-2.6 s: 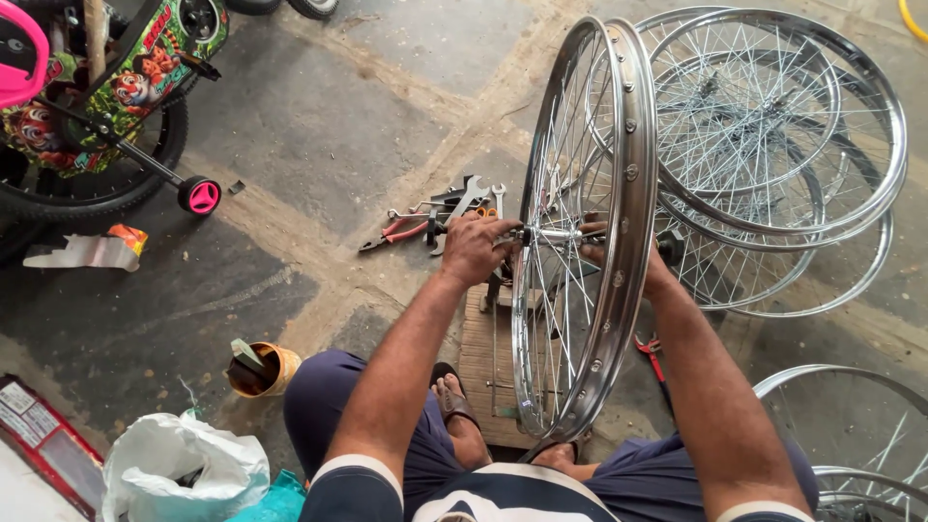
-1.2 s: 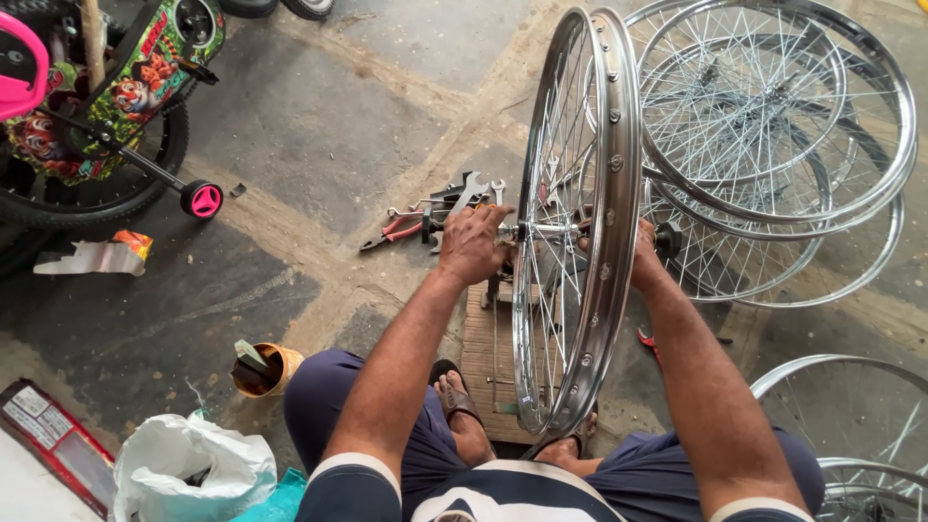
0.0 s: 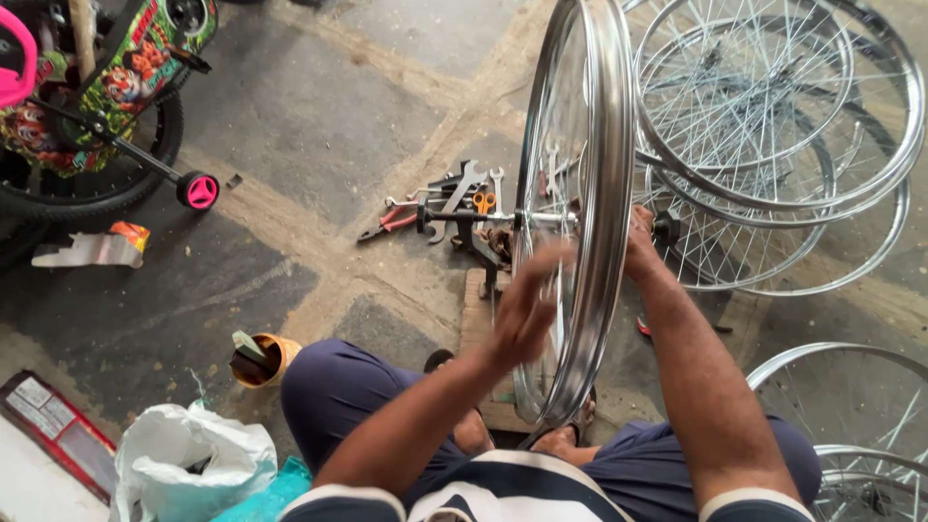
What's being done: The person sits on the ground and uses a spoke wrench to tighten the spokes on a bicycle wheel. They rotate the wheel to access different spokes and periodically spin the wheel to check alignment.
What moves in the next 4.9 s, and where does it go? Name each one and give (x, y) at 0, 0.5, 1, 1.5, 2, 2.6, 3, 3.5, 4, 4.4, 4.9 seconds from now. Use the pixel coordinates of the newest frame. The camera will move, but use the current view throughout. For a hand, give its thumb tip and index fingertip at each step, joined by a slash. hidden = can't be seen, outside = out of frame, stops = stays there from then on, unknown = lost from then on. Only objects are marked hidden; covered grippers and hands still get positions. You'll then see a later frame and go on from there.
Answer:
left hand: (547, 302)/(565, 271) (494, 381)/(501, 380) (529, 427)/(510, 401) (528, 417)/(513, 408) (523, 413)/(510, 412) (519, 412)/(510, 411) (521, 411)/(510, 412) (520, 414)/(512, 410) (555, 390)/(552, 343) (560, 339)/(568, 239) (529, 361)/(552, 313)

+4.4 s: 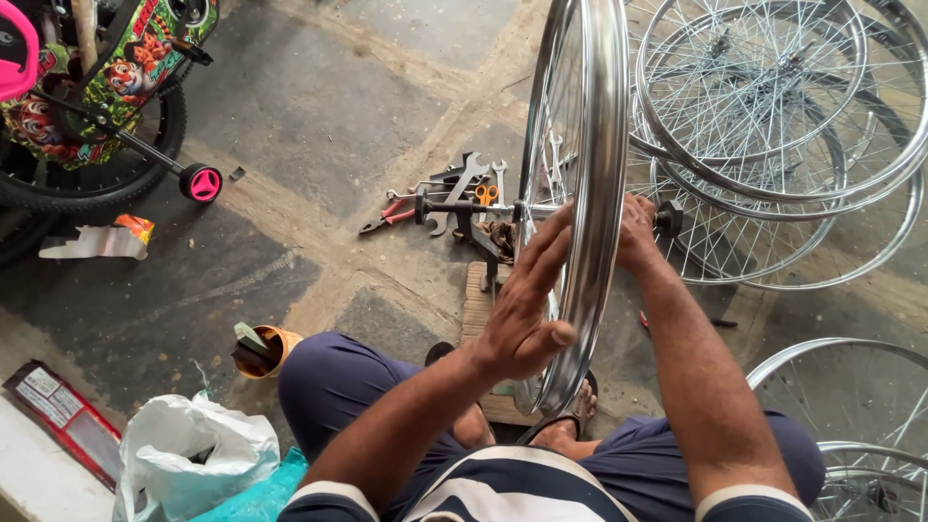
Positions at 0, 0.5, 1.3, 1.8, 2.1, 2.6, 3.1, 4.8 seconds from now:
chrome spoked bicycle wheel: (571, 206) (571, 206) (570, 205) (569, 205) (571, 204) (569, 204) (569, 206) (631, 211)
left hand: (561, 330)/(570, 228) (531, 353)/(555, 304) (486, 372)/(493, 372) (524, 426)/(510, 387) (519, 410)/(511, 395) (516, 403)/(512, 398) (514, 402)/(509, 400) (379, 329)/(362, 315)

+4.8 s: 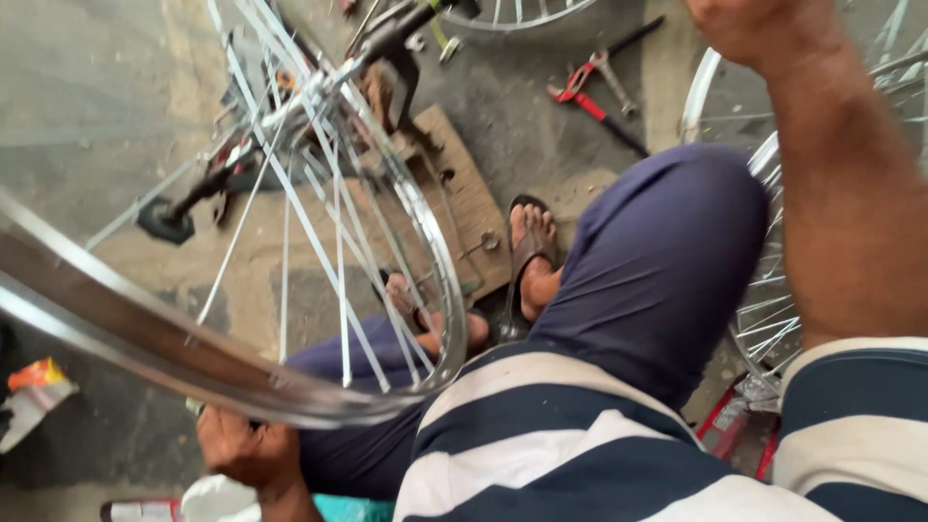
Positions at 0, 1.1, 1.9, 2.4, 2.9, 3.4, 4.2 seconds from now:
red water pump pliers with black grips: (592, 93) (592, 93) outside (784, 440) (389, 449) (369, 262) (388, 263)
small steel open-ended spanner: (613, 83) (588, 125) (681, 181) outside (454, 461) (574, 80) hidden
left hand: (266, 382)/(239, 385) (250, 353)/(241, 359) (344, 392)/(330, 376) (628, 492)/(643, 425) (420, 486)/(394, 387) (382, 250)/(375, 244) (411, 273)/(391, 241)

